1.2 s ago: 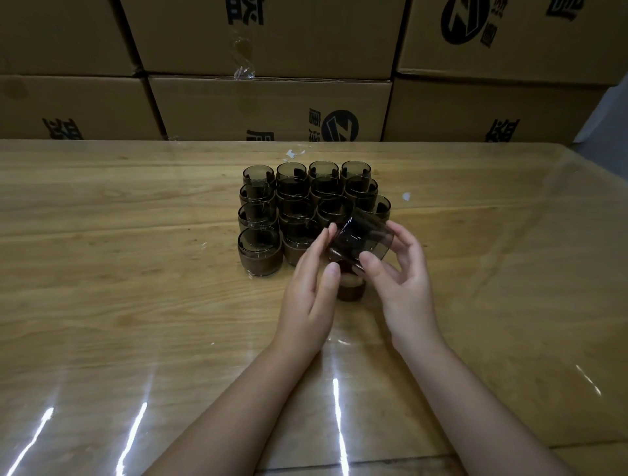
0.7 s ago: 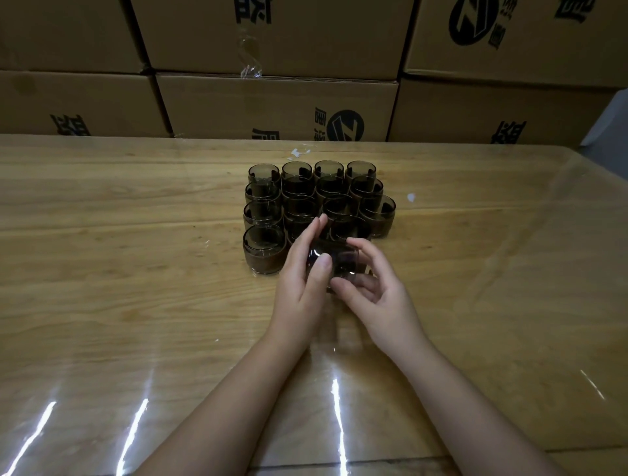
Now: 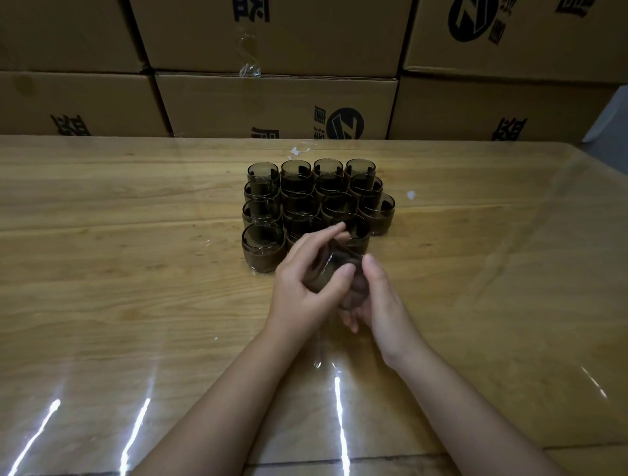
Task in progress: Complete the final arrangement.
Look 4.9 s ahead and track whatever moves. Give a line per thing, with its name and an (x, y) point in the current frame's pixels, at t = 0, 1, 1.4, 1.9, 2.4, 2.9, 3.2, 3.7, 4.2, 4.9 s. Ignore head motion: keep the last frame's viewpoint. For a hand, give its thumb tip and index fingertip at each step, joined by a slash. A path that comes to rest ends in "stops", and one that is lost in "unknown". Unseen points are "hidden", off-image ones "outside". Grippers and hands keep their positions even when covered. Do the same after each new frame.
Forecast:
smoky glass cup: (336, 274) (362, 276) (362, 287) (359, 271) (300, 240) (330, 253) (330, 255) (343, 275) (350, 285) (352, 279)
brown C-shaped cup sleeve: (352, 280) (352, 280) (352, 280) (352, 280) (352, 280) (351, 287) (377, 270) (367, 270) (356, 270) (357, 270)
left hand: (347, 260)/(342, 223) (331, 247)/(371, 241) (346, 247)/(366, 265) (384, 289)/(352, 237) (339, 256)/(291, 210) (358, 276)/(328, 226) (356, 277)/(327, 225) (374, 306)/(357, 243) (355, 273)/(355, 245) (351, 261)/(354, 249)
right hand: (359, 256)/(329, 264) (352, 271)/(365, 238) (349, 276)/(352, 249) (389, 248)/(354, 239) (385, 252)/(389, 245) (363, 275)/(358, 275) (394, 254)/(387, 256) (370, 253)/(360, 242) (346, 267)/(341, 249) (370, 253)/(354, 250)

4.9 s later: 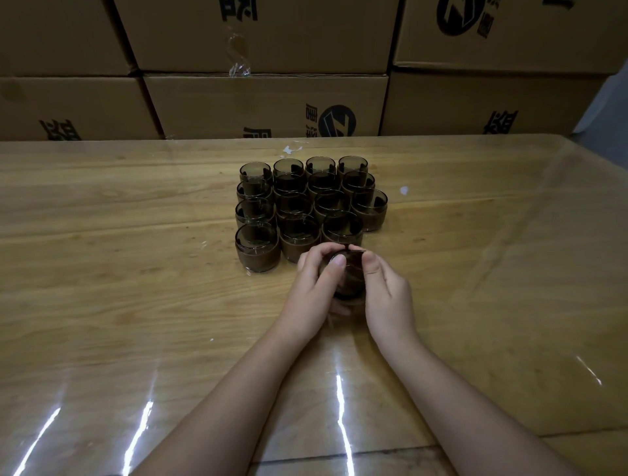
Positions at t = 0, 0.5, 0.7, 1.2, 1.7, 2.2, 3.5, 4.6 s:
smoky glass cup: (345, 276) (348, 286) (345, 289) (347, 300) (352, 311) (355, 312) (327, 263) (349, 246)
brown C-shaped cup sleeve: (348, 267) (344, 270) (344, 270) (347, 281) (350, 294) (354, 297) (326, 264) (349, 254)
left hand: (344, 258)/(347, 246) (359, 271)/(346, 246) (327, 245)/(350, 257) (346, 254)/(349, 269) (337, 250)/(343, 285) (339, 251)/(343, 289) (310, 241)/(355, 251) (320, 242)/(344, 240)
right hand: (363, 250)/(347, 247) (369, 242)/(343, 244) (359, 253)/(341, 240) (348, 257)/(344, 257) (364, 244)/(350, 262) (367, 241)/(353, 262) (339, 259)/(322, 256) (334, 279)/(353, 223)

